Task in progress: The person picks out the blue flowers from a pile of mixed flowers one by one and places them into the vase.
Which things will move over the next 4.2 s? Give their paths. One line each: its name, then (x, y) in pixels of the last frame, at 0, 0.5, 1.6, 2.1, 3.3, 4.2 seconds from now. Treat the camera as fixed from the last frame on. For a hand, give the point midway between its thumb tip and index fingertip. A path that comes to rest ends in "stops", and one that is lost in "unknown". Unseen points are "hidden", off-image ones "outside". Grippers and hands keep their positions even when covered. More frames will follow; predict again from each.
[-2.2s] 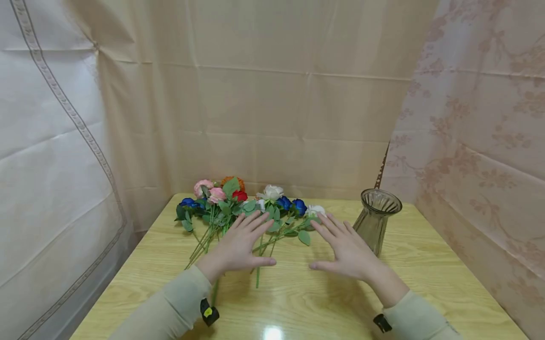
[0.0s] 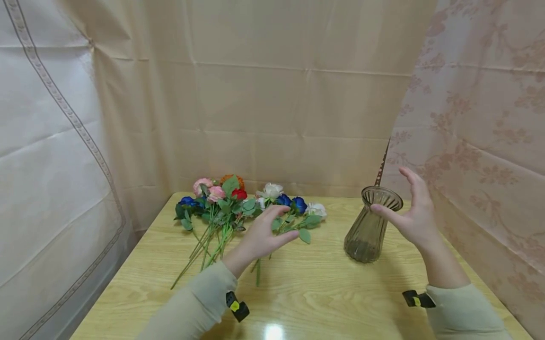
smoky ribbed glass vase: (370, 227) (370, 227) (370, 226) (370, 227) (355, 232) (344, 238)
left hand: (296, 219) (302, 222) (312, 232) (314, 235) (304, 239) (291, 240)
right hand: (387, 187) (397, 191) (376, 214) (375, 218) (360, 225) (347, 230)

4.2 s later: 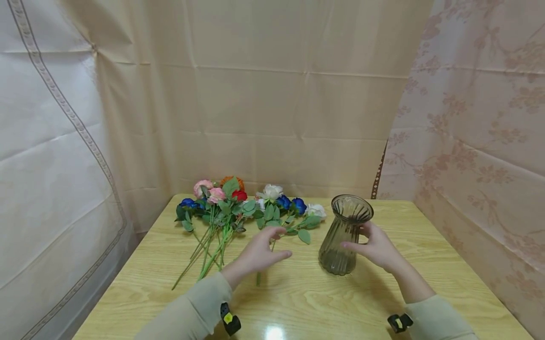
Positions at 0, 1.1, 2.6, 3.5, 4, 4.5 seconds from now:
white rose: (272, 193) (272, 193) (272, 193) (272, 193) (280, 188) (283, 180)
left hand: (290, 240) (270, 207) (266, 238) (261, 244) (260, 240) (254, 231)

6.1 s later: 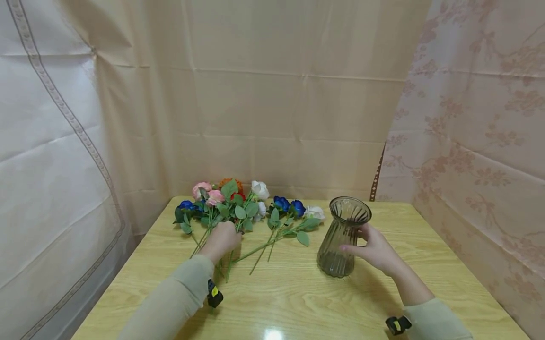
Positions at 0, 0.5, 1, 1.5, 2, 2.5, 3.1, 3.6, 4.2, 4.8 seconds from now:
left hand: (239, 239) (240, 221) (249, 202) (255, 195) (265, 198) (267, 217) (268, 232) (265, 240) (259, 250) (259, 246)

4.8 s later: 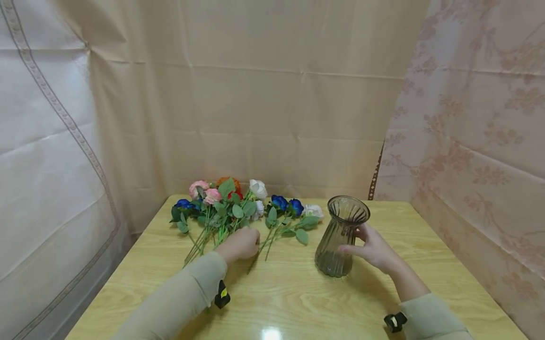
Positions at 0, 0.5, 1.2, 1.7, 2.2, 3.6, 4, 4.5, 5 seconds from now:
left hand: (256, 245) (263, 249) (281, 261) (288, 269) (287, 269) (284, 239) (282, 220) (275, 204) (269, 201)

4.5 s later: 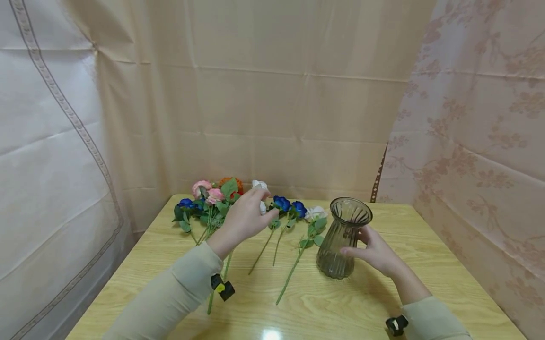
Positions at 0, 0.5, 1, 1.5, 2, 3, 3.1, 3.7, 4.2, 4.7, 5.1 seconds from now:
blue rose: (281, 203) (281, 203) (281, 203) (281, 203) (281, 203) (282, 197) (283, 192) (281, 157) (279, 155) (276, 157) (281, 159)
left hand: (277, 204) (271, 201) (268, 208) (269, 225) (267, 246) (264, 246) (266, 242) (272, 224) (270, 229) (270, 234) (272, 235)

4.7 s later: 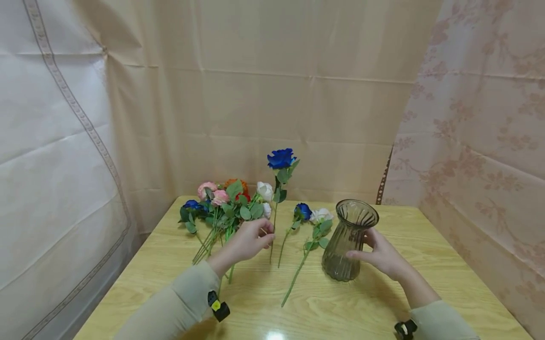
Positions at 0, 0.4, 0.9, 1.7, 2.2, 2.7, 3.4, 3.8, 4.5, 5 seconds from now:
blue rose: (281, 159) (287, 160) (287, 160) (284, 156) (278, 156) (281, 158) (287, 160) (295, 163) (295, 168) (300, 158)
left hand: (276, 235) (277, 236) (277, 235) (275, 232) (275, 233) (276, 235) (282, 240) (287, 242) (290, 247) (287, 239)
right hand: (351, 235) (354, 234) (379, 216) (348, 200) (320, 205) (304, 210) (293, 214) (291, 216) (290, 221) (294, 214)

